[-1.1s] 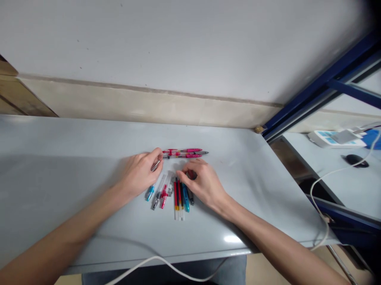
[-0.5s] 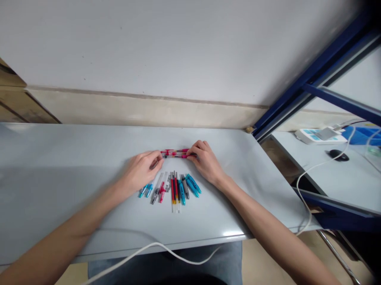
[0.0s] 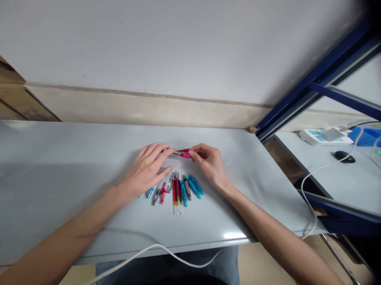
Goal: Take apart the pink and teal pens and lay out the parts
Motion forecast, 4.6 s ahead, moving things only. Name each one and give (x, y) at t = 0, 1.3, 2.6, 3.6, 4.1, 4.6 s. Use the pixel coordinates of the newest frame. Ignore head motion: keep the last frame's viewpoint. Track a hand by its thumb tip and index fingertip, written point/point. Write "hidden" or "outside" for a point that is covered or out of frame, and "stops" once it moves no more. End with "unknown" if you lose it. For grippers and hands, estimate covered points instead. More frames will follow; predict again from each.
clear pen barrel with grey clip: (175, 154) (168, 162) (161, 168) hidden hidden hidden
pink pen grip: (186, 155) (179, 162) (188, 163) (184, 175) (182, 183) (183, 177)
black ink refill: hidden hidden (176, 164) (170, 152) stops
left hand: (171, 165)/(177, 153) (164, 161)/(168, 166) (170, 165)/(164, 169) (158, 154)/(158, 163) stops
right hand: (190, 151)/(189, 155) (182, 161)/(181, 163) (187, 163)/(183, 164) (180, 168)/(185, 179) (168, 185)/(167, 194) (171, 179)/(168, 183)

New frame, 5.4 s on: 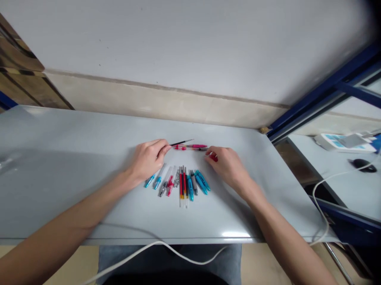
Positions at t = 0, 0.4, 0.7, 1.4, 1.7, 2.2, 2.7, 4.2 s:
clear pen barrel with grey clip: hidden hidden hidden (170, 155) (162, 152) (160, 152) (142, 174) (148, 180)
pink pen grip: (213, 157) (209, 175) stops
black ink refill: (179, 143) (182, 146) (181, 148) (209, 148) (193, 167) (192, 176) (188, 182) (188, 182)
left hand: (167, 147)/(166, 154) (170, 150)/(168, 157) (170, 151)/(168, 159) (176, 155)/(179, 149) (170, 149)/(170, 146) (168, 150)/(168, 146) (158, 151)/(156, 155) (170, 150)/(169, 155)
right hand: (210, 158)/(207, 159) (202, 161)/(202, 165) (203, 163)/(205, 169) (217, 136)/(213, 143) (194, 153)/(196, 162) (191, 160)/(197, 169) (214, 161)/(227, 170) (203, 148)/(203, 148)

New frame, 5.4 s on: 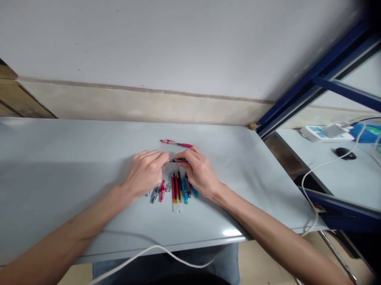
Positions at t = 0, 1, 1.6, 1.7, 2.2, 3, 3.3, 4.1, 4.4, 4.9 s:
grey pen grip: (180, 161) (178, 160) (178, 160) (183, 156) (190, 155) (201, 154) (182, 177) (183, 178) (186, 174) (205, 162)
red ink refill: hidden hidden (171, 160) (175, 157) (172, 159) (163, 146) (168, 150) stops
left hand: (155, 163)/(166, 166) (153, 165)/(163, 167) (153, 163)/(162, 166) (161, 159)/(163, 165) (163, 159)/(165, 165) (153, 149)/(155, 154) (157, 153)/(158, 159) (156, 154)/(156, 162) stops
right hand: (181, 159)/(175, 162) (177, 160)/(173, 162) (178, 158)/(175, 162) (184, 157)/(178, 160) (175, 158)/(174, 162) (189, 148)/(190, 159) (171, 174)/(166, 177) (165, 186)/(165, 189) (171, 178)/(171, 178) (202, 163)/(206, 169)

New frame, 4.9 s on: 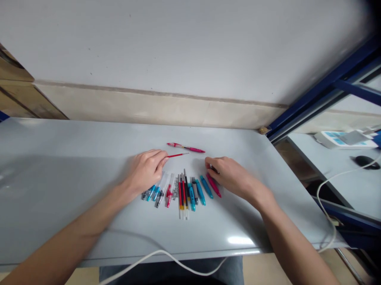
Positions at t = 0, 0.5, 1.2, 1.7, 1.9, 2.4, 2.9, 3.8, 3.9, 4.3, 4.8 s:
clear pen barrel with pink clip: hidden hidden (155, 168) (157, 170) (157, 168) (151, 168) (143, 192) stops
grey pen grip: (213, 169) (216, 184) stops
red ink refill: (175, 156) (178, 155) (195, 170) (191, 182) (191, 188) (182, 188) (179, 200) (179, 192) stops
clear pen barrel with pink clip: (176, 145) (176, 145) (176, 145) (176, 145) (176, 145) (176, 145) (176, 145) (173, 154) (174, 155) (172, 160) (173, 162)
pink pen grip: (197, 150) (197, 150) (197, 150) (197, 150) (197, 150) (197, 150) (197, 150) (187, 154) (184, 155) (183, 161) (183, 164)
left hand: (164, 158)/(164, 166) (171, 159)/(172, 164) (164, 153)/(167, 146) (165, 154)/(166, 150) (162, 154)/(163, 152) (153, 163)/(155, 162) (155, 163)/(151, 165) (171, 157)/(177, 149) (171, 158)/(176, 155) (161, 163)/(166, 168) (163, 165)/(168, 168)
right hand: (210, 169)/(215, 176) (200, 159)/(198, 158) (198, 150)/(199, 164) (185, 164)/(195, 177) (183, 170)/(197, 177) (182, 177)/(186, 179) (180, 189)/(180, 192) (191, 152)/(188, 156) (190, 153)/(189, 162) (189, 161)/(184, 161) (185, 161)/(181, 165)

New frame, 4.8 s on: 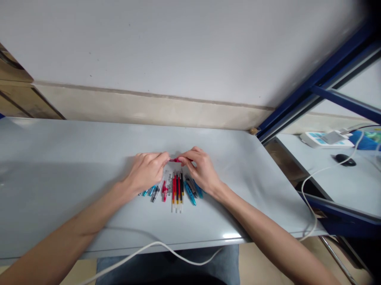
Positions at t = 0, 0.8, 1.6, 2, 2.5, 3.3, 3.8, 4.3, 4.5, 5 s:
pink pen grip: (178, 160) (183, 160) (195, 160) (202, 160) (183, 181) (201, 162) (209, 154) (211, 177) stops
black ink refill: hidden (174, 161) (176, 156) (170, 149) (172, 151) (174, 152) (173, 152) (173, 153) (173, 150) (186, 151)
left hand: (159, 162)/(165, 165) (164, 160)/(164, 166) (168, 157)/(165, 163) (158, 151)/(158, 158) (161, 153)/(159, 161) (162, 154)/(162, 161) (162, 155)/(162, 161) (163, 155)/(161, 162) (163, 154)/(161, 161) (172, 159)/(174, 162)
right hand: (180, 157)/(176, 162) (182, 159)/(176, 162) (187, 155)/(184, 159) (190, 155)/(194, 167) (170, 187)/(170, 192) (172, 189)/(171, 198) (213, 155)/(208, 159) (206, 164)/(207, 172) (200, 155)/(199, 160) (196, 146)/(191, 148)

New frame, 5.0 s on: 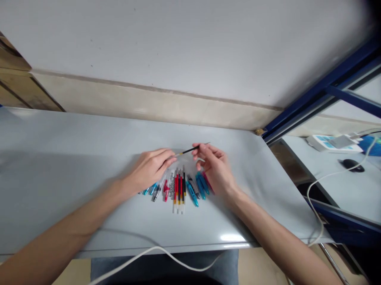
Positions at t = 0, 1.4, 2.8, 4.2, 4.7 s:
clear pen barrel with pink clip: (171, 159) (158, 151) (138, 175) stops
black ink refill: (190, 150) (188, 190) stops
left hand: (175, 158)/(177, 160) (161, 150)/(163, 148) (158, 153)/(152, 159) (141, 158)/(139, 157) (139, 160)/(134, 153)
right hand: (201, 144)/(195, 147) (186, 178)/(197, 182) (202, 153)/(208, 159) (218, 163)/(227, 159) (218, 165)/(226, 158)

